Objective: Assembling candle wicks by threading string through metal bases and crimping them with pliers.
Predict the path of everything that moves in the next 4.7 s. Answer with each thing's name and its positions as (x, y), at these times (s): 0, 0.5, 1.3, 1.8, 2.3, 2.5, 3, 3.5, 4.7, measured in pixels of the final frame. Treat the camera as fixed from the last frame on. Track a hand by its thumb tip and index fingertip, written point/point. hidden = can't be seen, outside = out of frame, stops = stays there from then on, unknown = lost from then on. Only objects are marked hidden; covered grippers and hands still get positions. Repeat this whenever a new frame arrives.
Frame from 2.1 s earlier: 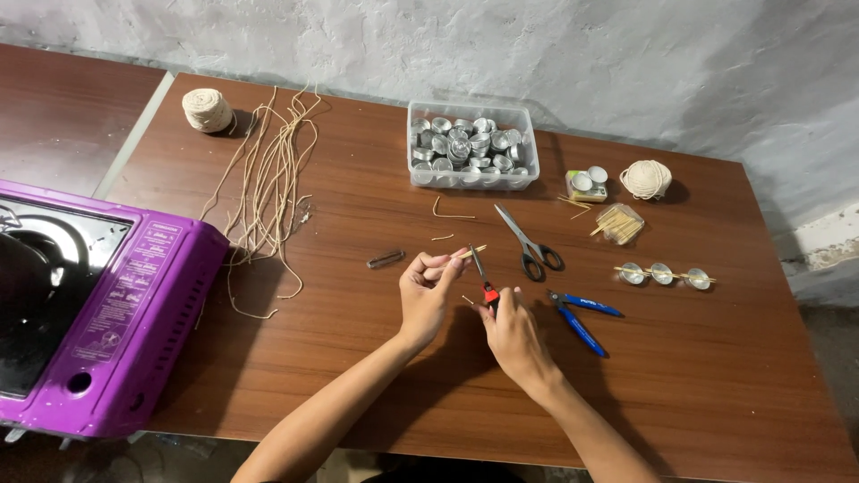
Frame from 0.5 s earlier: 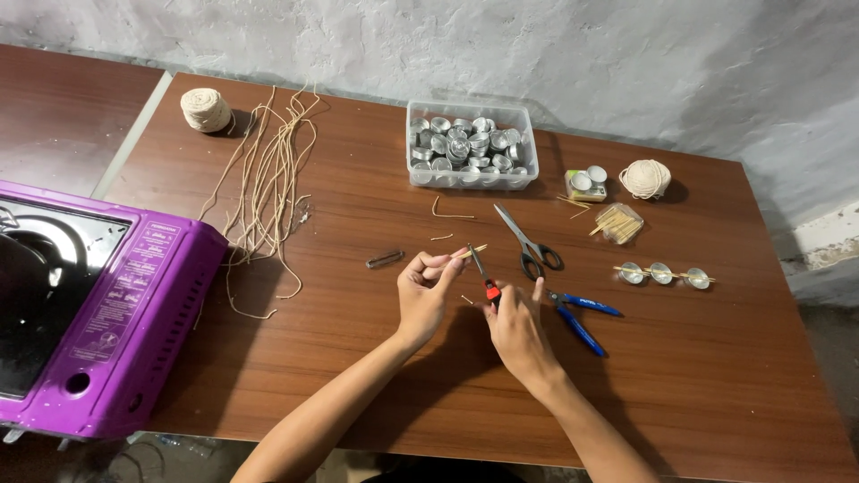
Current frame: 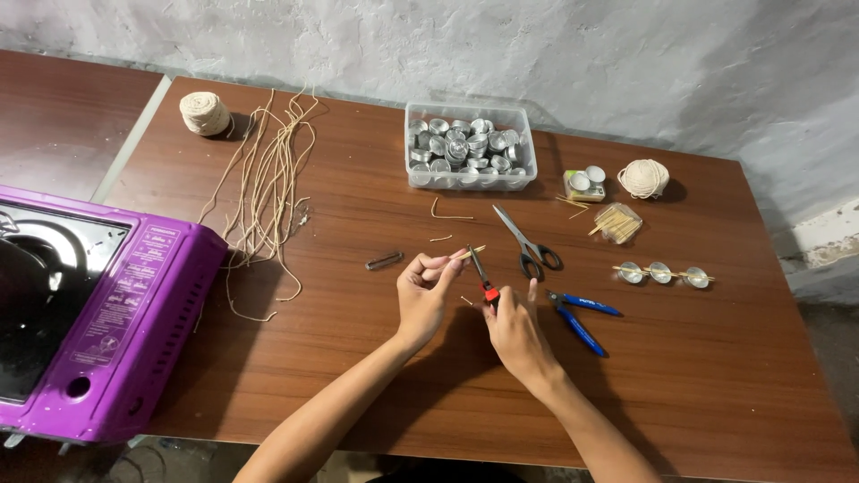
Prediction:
red and black needle-nose pliers: (490, 291) (499, 279) (526, 273) (459, 301) (325, 302) (316, 304) stops
small wooden stick: (467, 254) (465, 253) (446, 281) (440, 284) (440, 284) (440, 284) (449, 288) (476, 288) (477, 292)
left hand: (460, 261)/(451, 263) (456, 260)/(448, 262) (439, 288)/(433, 280) (465, 333)/(455, 317) (314, 314)/(310, 308) (303, 310)/(298, 306) (433, 296)/(431, 276) (467, 289)/(466, 280) (472, 293)/(466, 283)
right hand: (479, 311)/(494, 309) (485, 293)/(499, 289) (518, 267)/(511, 293) (468, 301)/(457, 324) (471, 296)/(473, 283) (457, 287)/(459, 274) (471, 292)/(469, 288) (496, 294)/(493, 288) (484, 296)/(482, 294)

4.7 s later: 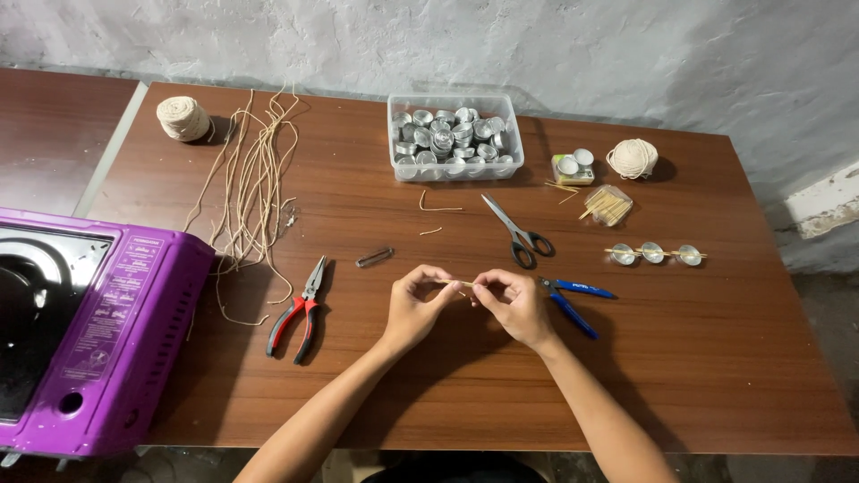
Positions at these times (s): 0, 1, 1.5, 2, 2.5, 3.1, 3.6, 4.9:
small wooden stick: (464, 284) (453, 262) (458, 270) stops
blue-handled wire cutters: (572, 298) (569, 298) (510, 298) (494, 306) (492, 309) (492, 311) (496, 308) (491, 298)
left hand: (459, 286)/(452, 276) (443, 253)/(438, 249) (449, 263)/(443, 255) (446, 262)/(442, 255) (452, 267)/(448, 259) stops
right hand: (471, 288)/(469, 286) (562, 315)/(571, 290) (521, 286)/(481, 291) (503, 293)/(471, 311) (494, 298)/(475, 322) (492, 299)/(487, 328) (490, 299)/(492, 327) (487, 299)/(476, 290)

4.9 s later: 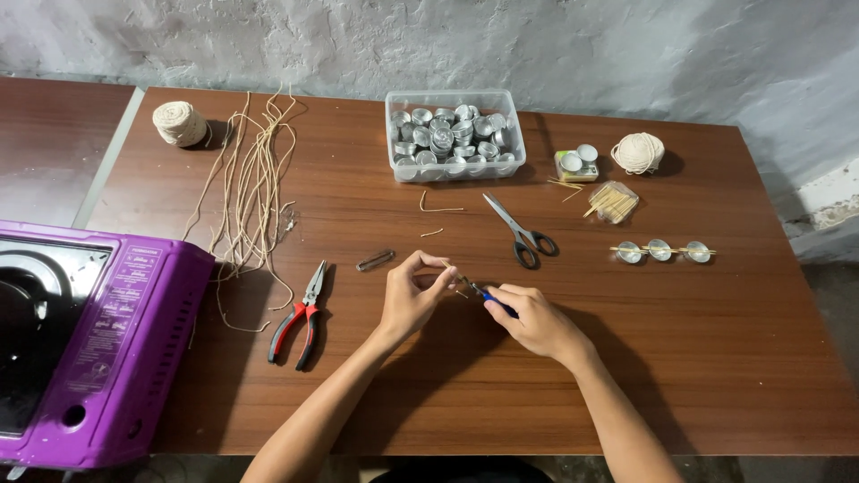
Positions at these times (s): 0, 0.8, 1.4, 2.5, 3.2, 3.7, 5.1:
small wooden stick: (458, 278) (456, 277) (434, 268) (436, 272) (451, 275) (464, 280) (467, 283)
blue-handled wire cutters: (494, 301) (496, 300) (546, 286) (565, 293) stops
short piece of wick: (460, 294) (460, 294) (460, 294) (460, 294) (470, 298) (476, 284) (473, 286)
left hand: (453, 271)/(447, 266) (455, 268)/(449, 261) (432, 267)/(424, 263) (425, 272)/(417, 271) (452, 268)/(448, 265) (459, 270)/(457, 278) (467, 283)/(463, 293)
right hand: (491, 302)/(479, 292) (488, 301)/(482, 293) (539, 298)/(544, 274) (474, 302)/(474, 292) (474, 305)/(477, 297) (477, 287)/(477, 279) (476, 288)/(474, 289)

